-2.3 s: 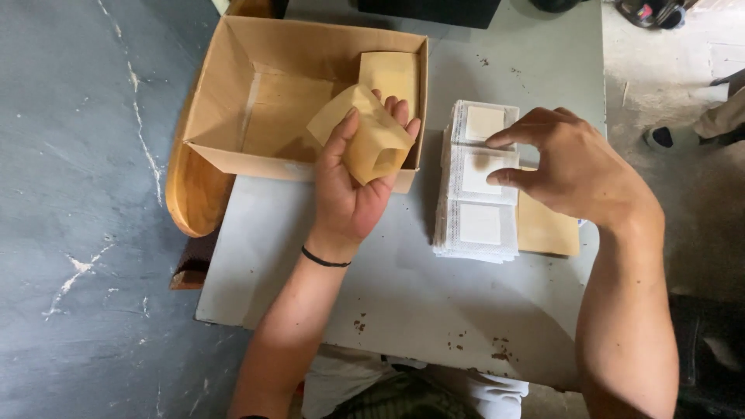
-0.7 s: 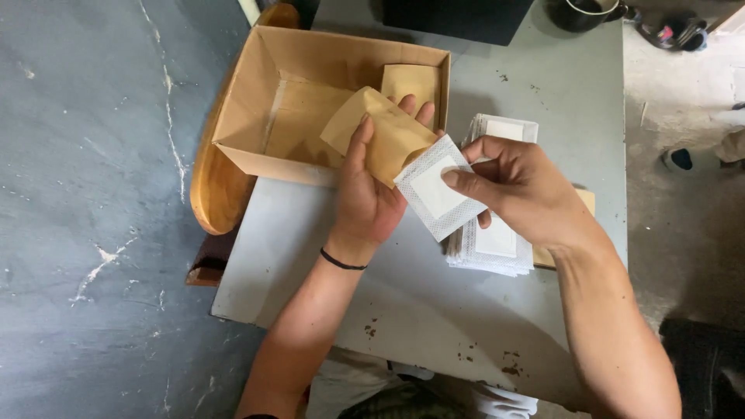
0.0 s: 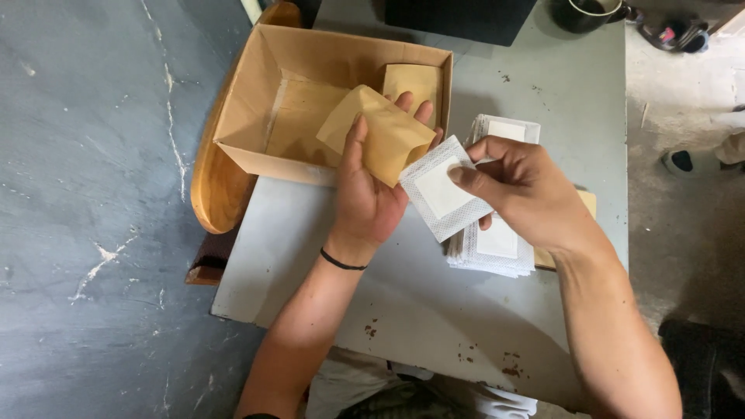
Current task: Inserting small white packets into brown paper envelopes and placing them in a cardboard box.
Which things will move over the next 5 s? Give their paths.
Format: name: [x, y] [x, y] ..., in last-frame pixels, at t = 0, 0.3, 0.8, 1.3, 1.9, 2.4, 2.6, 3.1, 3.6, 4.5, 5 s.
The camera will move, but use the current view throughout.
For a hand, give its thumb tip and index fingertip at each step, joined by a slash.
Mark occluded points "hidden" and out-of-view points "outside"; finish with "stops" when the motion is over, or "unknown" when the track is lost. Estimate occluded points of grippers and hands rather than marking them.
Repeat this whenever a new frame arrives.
brown paper envelope: [377, 134] [385, 137] [386, 137] [390, 138] [392, 141] [395, 140] [392, 138] [387, 132] [392, 129] [382, 124] [389, 100]
small white packet: [446, 189] [446, 191] [450, 196] [454, 191] [448, 200] [446, 201] [446, 196] [445, 194] [447, 193] [435, 186] [437, 166]
left hand: [361, 117]/[391, 99] [372, 118]/[418, 101] [373, 119]/[417, 100] [376, 118]/[414, 99] [381, 120]/[409, 101] [386, 120]/[435, 104] [385, 119]/[432, 101] [385, 124]/[412, 93] [397, 129]/[424, 95] [394, 129]/[418, 90] [422, 135]/[448, 119]
right hand: [454, 173]/[455, 182] [449, 164]/[453, 191] [454, 163]/[463, 189] [457, 155]/[458, 177] [451, 161]/[452, 182] [448, 166]/[449, 186] [448, 170]/[443, 173] [442, 192]/[458, 166] [446, 191]/[466, 165] [444, 188]/[461, 158] [444, 179]/[458, 153]

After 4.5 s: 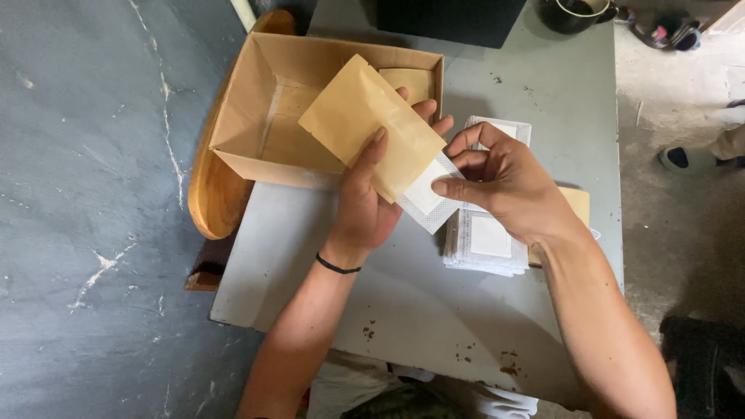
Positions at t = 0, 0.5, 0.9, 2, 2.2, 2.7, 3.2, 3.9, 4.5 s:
brown paper envelope: [372, 127] [378, 104] [400, 84] [450, 69] [452, 67] [446, 70] [435, 77] [429, 80] [436, 82]
small white packet: [426, 186] [428, 167] [437, 161] [444, 156] [446, 155] [451, 154] [449, 159] [447, 158] [457, 159]
left hand: [383, 131]/[407, 93] [411, 137]/[437, 121] [428, 148]/[416, 171] [411, 141]/[420, 143] [408, 141]/[418, 140] [408, 142]/[410, 157] [404, 144]/[405, 162] [400, 141]/[403, 161] [407, 147]/[412, 161]
right hand: [435, 188]/[451, 159] [435, 179]/[448, 154] [449, 164]/[454, 160] [456, 176]/[451, 161] [459, 173]/[463, 167] [465, 166]/[478, 162] [466, 170]/[468, 161] [454, 178]/[452, 173] [457, 162]/[458, 160]

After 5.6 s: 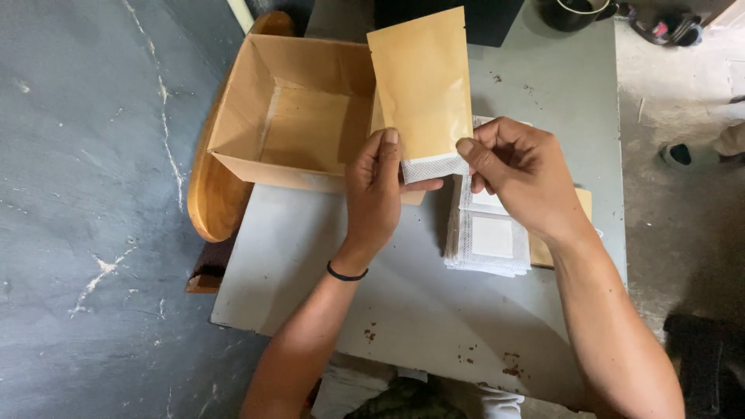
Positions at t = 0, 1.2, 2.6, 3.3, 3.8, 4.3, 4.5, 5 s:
brown paper envelope: [421, 86] [418, 78] [440, 135] [434, 132] [432, 136] stops
small white packet: [434, 166] [452, 151] [516, 126] [506, 124] [502, 128] [498, 129] [495, 129] hidden
left hand: [392, 132]/[408, 161] [408, 145]/[412, 163] [391, 135]/[415, 131] [386, 132]/[412, 133] [388, 131]/[409, 140] [381, 128]/[407, 136] [381, 128]/[406, 121] [389, 131]/[407, 123]
right hand: [461, 145]/[470, 162] [468, 135]/[467, 145] [506, 141]/[507, 143] [507, 139]/[509, 128] [498, 141]/[495, 138] [498, 147]/[493, 134] [492, 152]/[487, 132] [482, 159]/[479, 136]

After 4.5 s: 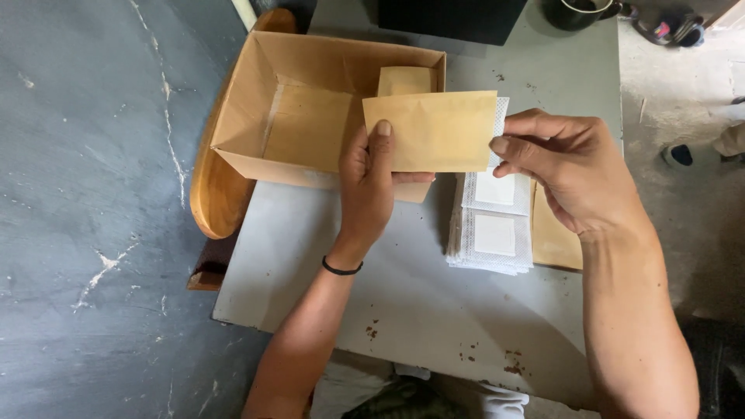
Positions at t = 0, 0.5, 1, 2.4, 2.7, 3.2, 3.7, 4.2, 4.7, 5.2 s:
brown paper envelope: [430, 133] [432, 133] [436, 135] [465, 144] [480, 152] [469, 131] [476, 124] [453, 123] [459, 142] [473, 151]
left hand: [384, 125]/[409, 118] [393, 127]/[410, 120] [401, 129]/[414, 119] [435, 148]/[410, 181] [456, 168]/[450, 172] [447, 165]/[415, 186] [431, 150]/[427, 165] [410, 139]/[412, 138] [429, 151]/[425, 161] [427, 145]/[398, 184]
right hand: [496, 149]/[490, 130] [485, 156]/[482, 133] [475, 158]/[468, 140] [465, 165]/[461, 133] [463, 159]/[468, 128] [468, 145]/[461, 130] [469, 153]/[462, 147] [459, 170]/[457, 158] [472, 161]/[467, 133] [486, 145]/[485, 130]

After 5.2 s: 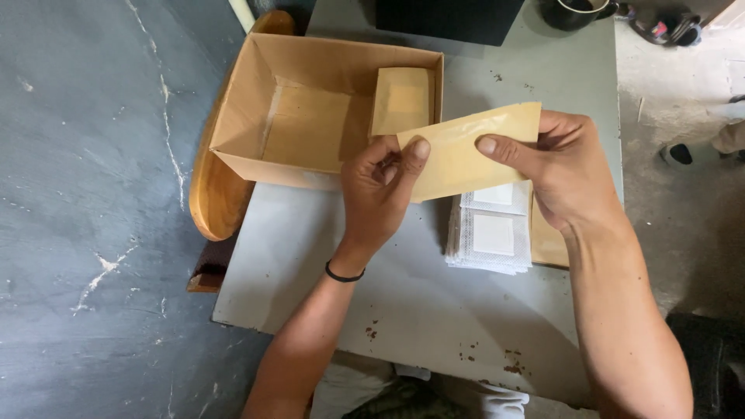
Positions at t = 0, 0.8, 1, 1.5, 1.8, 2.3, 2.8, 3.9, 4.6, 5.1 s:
brown paper envelope: [469, 151] [468, 155] [466, 156] [475, 148] [471, 143] [486, 141] [480, 130] [461, 113] [454, 139] [456, 134]
left hand: [423, 146]/[395, 185] [407, 144]/[394, 182] [408, 142]/[396, 178] [452, 175]/[442, 153] [452, 172]/[442, 156] [461, 178]/[462, 165] [446, 162]/[399, 189] [451, 171]/[437, 180] [432, 155]/[398, 183] [433, 158]/[399, 184]
right hand: [482, 145]/[481, 130] [476, 148]/[476, 129] [475, 152]/[475, 128] [512, 112]/[509, 115] [508, 118]/[507, 129] [517, 110]/[520, 126] [470, 164]/[462, 142] [462, 178]/[461, 153] [473, 157]/[464, 150] [455, 170]/[448, 146]

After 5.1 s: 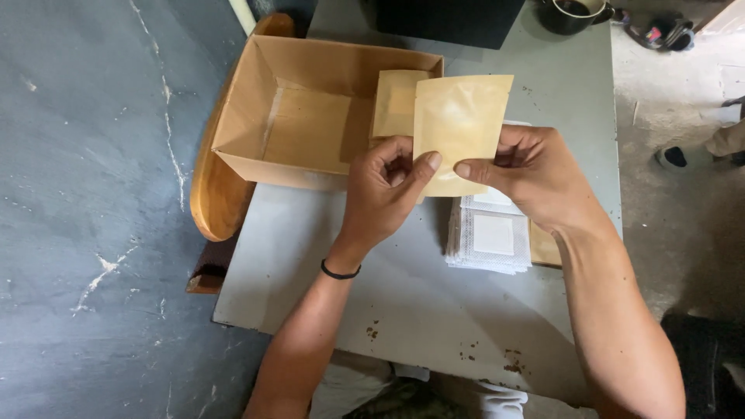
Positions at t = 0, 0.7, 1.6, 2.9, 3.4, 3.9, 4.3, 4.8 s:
brown paper envelope: [459, 135] [452, 119] [369, 91] [406, 103] stops
left hand: [436, 158]/[402, 184] [432, 155]/[402, 177] [359, 111]/[340, 94] [398, 153]/[400, 81] [373, 153]/[396, 76] [362, 151]/[400, 72] [395, 147]/[390, 82] [393, 145]/[389, 99]
right hand: [457, 170]/[450, 146] [462, 162]/[470, 154] [522, 114]/[524, 122] [530, 110]/[531, 121] [541, 103]/[542, 115] stops

